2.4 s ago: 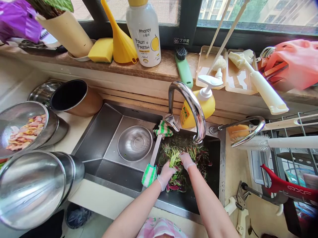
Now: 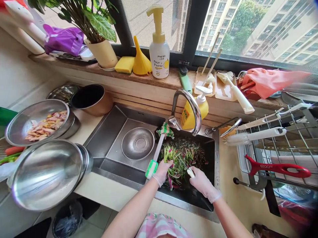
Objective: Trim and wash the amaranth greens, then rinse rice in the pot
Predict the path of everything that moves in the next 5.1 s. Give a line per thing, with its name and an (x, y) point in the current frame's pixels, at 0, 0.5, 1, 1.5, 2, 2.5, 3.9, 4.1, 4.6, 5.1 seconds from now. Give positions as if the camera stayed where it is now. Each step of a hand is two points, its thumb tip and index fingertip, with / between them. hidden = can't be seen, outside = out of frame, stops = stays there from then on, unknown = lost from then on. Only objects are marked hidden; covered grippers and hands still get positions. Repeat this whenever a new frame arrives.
white-handled kitchen shears: (189, 170) (187, 167) (187, 165) (187, 166) (203, 173) (230, 198) stops
bunch of amaranth greens: (174, 167) (174, 167) (174, 166) (174, 167) (174, 168) (161, 175) (152, 166) (121, 143) (130, 146) (130, 146)
small bunch of amaranth greens: hidden hidden hidden hidden hidden hidden hidden hidden (177, 155) (170, 162)
left hand: (174, 160)/(172, 159) (175, 157)/(173, 157) (176, 158)/(173, 156) (177, 161)/(174, 158) (177, 164)/(175, 161) (166, 170)/(166, 167) (155, 144)/(155, 141) (129, 127)/(126, 125) (171, 158)/(170, 154) (175, 156)/(173, 157)
right hand: (193, 180)/(188, 173) (191, 175)/(188, 169) (191, 172)/(187, 167) (192, 172)/(188, 166) (207, 184)/(204, 177) (201, 182)/(203, 173) (177, 159)/(175, 158) unknown

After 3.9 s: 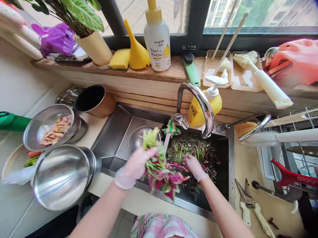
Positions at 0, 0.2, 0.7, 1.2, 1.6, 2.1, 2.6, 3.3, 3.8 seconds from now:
white-handled kitchen shears: (249, 202) (249, 202) (249, 202) (249, 202) (249, 202) (249, 202) (253, 207) (195, 164) (198, 162)
bunch of amaranth greens: (160, 167) (128, 143) (137, 146) stops
small bunch of amaranth greens: hidden hidden (186, 155) (178, 162) (179, 161) (179, 164) (180, 167) (176, 166) (179, 166)
left hand: (159, 149)/(160, 145) (131, 130)/(130, 127) (180, 159)/(178, 154) (183, 155)/(182, 156) (184, 158)/(183, 160) unknown

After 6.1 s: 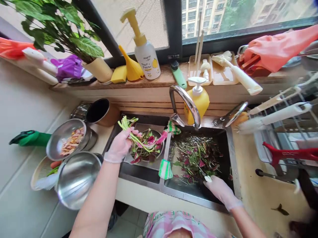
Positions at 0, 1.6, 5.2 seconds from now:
white-handled kitchen shears: (205, 177) (264, 203) (264, 203)
small bunch of amaranth greens: (137, 136) (147, 146) (147, 146)
right hand: (207, 182)/(207, 185) (195, 154)/(199, 149) (187, 165)/(188, 158)

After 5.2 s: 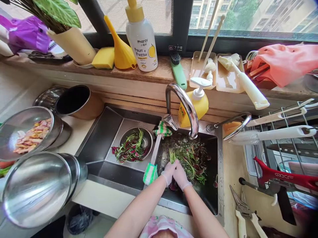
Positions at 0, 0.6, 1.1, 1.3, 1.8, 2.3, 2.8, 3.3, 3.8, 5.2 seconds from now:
white-handled kitchen shears: (243, 210) (243, 210) (243, 210) (244, 211) (243, 211) (224, 191) (205, 172) (185, 172) (190, 174) (181, 183)
large bunch of amaranth greens: (173, 168) (173, 173) (171, 176) (168, 176) (167, 175) (168, 176) (167, 186) (167, 184) (169, 186) (165, 183)
right hand: (174, 169)/(176, 161) (211, 193)/(208, 183) (242, 230)/(259, 224) (243, 230)/(261, 225) (246, 223)/(259, 214) unknown

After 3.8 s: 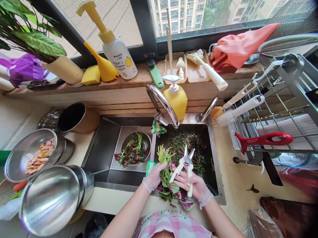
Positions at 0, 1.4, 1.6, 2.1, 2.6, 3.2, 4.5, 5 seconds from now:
white-handled kitchen shears: (186, 162) (180, 172) (181, 172) (180, 173) (184, 172) (183, 170) (183, 168) (181, 164)
left hand: (168, 163)/(171, 162) (163, 161)/(164, 163) (159, 159)/(161, 165) (160, 158)/(162, 168) (162, 161)/(165, 167) unknown
right hand: (189, 183)/(180, 163) (181, 183)/(180, 182) (181, 186)/(180, 182) (181, 188)/(180, 185) (182, 183)/(184, 183) (187, 182)/(185, 181) (186, 177)/(187, 178) (186, 175)/(184, 172)

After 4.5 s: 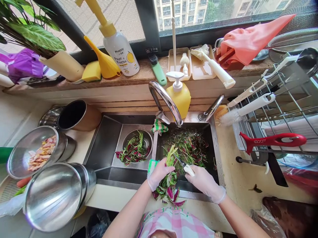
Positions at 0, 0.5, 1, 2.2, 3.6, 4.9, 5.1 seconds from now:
white-handled kitchen shears: (185, 167) (184, 163) (186, 166) (190, 165) (190, 168) (233, 185) (222, 194)
left hand: (175, 169)/(173, 163) (174, 170)/(173, 165) (175, 171)/(172, 162) (174, 171)/(172, 162) (174, 169)/(172, 164) (167, 168)/(170, 163) (169, 172)/(172, 164)
right hand: (189, 176)/(190, 177) (188, 174)/(186, 171) (192, 176)/(193, 175) (191, 176)/(193, 176) (193, 181)/(195, 179) (239, 190)/(252, 188) (209, 174)/(215, 165)

